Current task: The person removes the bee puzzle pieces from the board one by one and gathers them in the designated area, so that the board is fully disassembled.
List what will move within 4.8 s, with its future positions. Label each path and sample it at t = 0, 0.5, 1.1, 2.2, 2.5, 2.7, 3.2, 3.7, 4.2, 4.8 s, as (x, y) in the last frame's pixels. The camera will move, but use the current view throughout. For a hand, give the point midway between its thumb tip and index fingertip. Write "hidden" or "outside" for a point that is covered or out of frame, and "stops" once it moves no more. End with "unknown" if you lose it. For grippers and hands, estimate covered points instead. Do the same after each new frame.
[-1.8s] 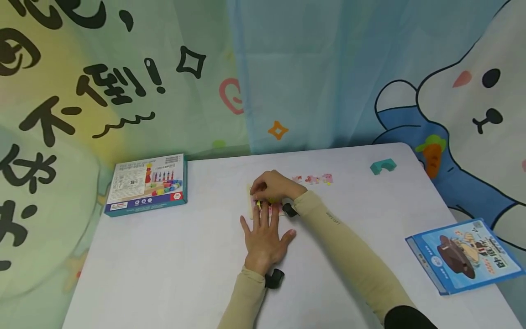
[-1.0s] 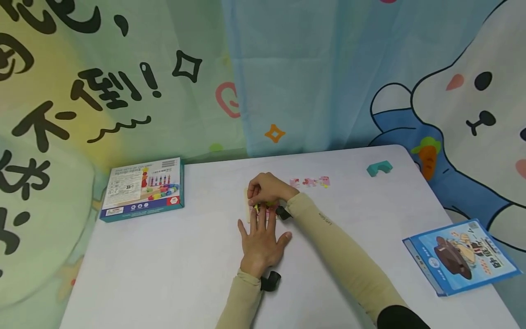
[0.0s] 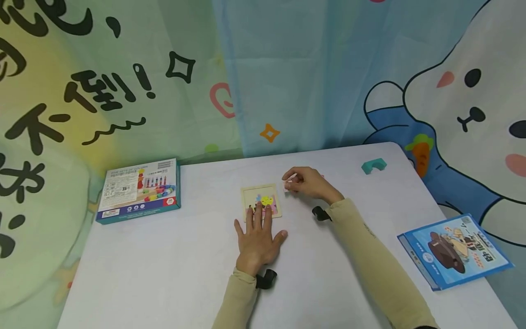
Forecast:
pink puzzle piece with bee tail: (288, 189) (299, 195) (294, 197) stops
right hand: (290, 183) (307, 188) (302, 194) (301, 194) (300, 193) (300, 193) (300, 192) (300, 192) (297, 188) (268, 191)

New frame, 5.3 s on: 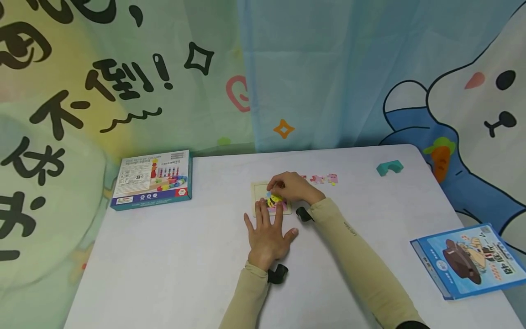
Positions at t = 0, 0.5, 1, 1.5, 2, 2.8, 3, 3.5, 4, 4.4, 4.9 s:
puzzle piece with blue wing and stripes: (270, 198) (270, 199) (269, 198) (271, 199) (287, 186) (323, 189) (321, 191) stops
right hand: (277, 190) (277, 192) (276, 192) (277, 194) (294, 181) (330, 183) (328, 185) stops

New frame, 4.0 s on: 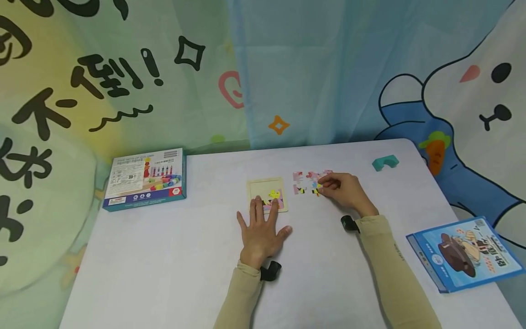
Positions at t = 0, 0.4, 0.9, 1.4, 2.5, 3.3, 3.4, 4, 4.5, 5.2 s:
puzzle piece with yellow bee face: (275, 194) (275, 194) (275, 194) (275, 194) (275, 194) (290, 185) (295, 185) (318, 183) (330, 184) (333, 186)
right hand: (325, 186) (326, 185) (324, 183) (291, 187) (282, 190) (298, 184) (303, 184) (326, 181) (337, 181) (340, 185)

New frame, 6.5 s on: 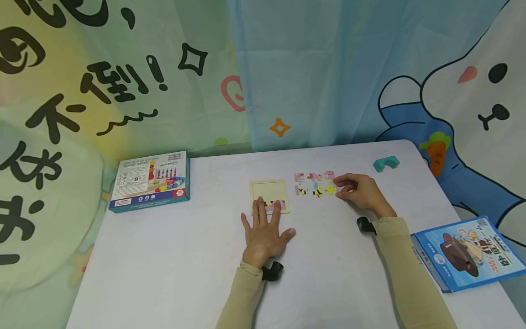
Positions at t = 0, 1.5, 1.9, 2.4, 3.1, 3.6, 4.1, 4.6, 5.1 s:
pink corner puzzle piece: (256, 206) (256, 206) (256, 206) (256, 206) (256, 206) (257, 208) (259, 208) (258, 208) (275, 189)
right hand: (340, 187) (339, 187) (331, 185) (307, 186) (269, 192) (264, 201) (265, 200) (263, 197) (280, 182)

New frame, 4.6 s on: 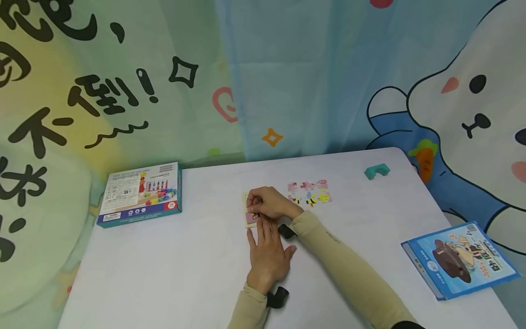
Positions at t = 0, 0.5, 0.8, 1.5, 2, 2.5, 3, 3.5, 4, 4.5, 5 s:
pink corner puzzle piece: (251, 218) (269, 198) (284, 198) (294, 213) stops
right hand: (256, 206) (274, 191) (289, 190) (300, 204) (304, 207) (305, 214) (303, 216) (305, 216) (290, 208) (271, 207) (266, 214)

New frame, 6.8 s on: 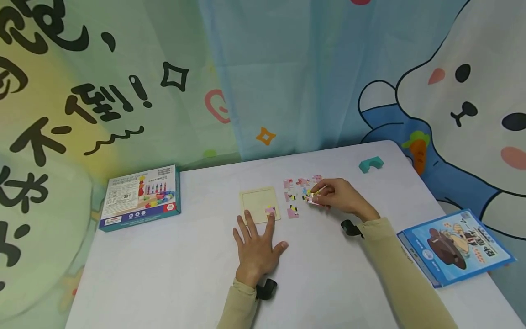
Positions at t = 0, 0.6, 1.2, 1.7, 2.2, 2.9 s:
pink edge puzzle piece with bee legs: (313, 198) (312, 209) (309, 209) (309, 209) (308, 210) hidden
right hand: (318, 196) (318, 206) (317, 207) (318, 208) (317, 208) (276, 211)

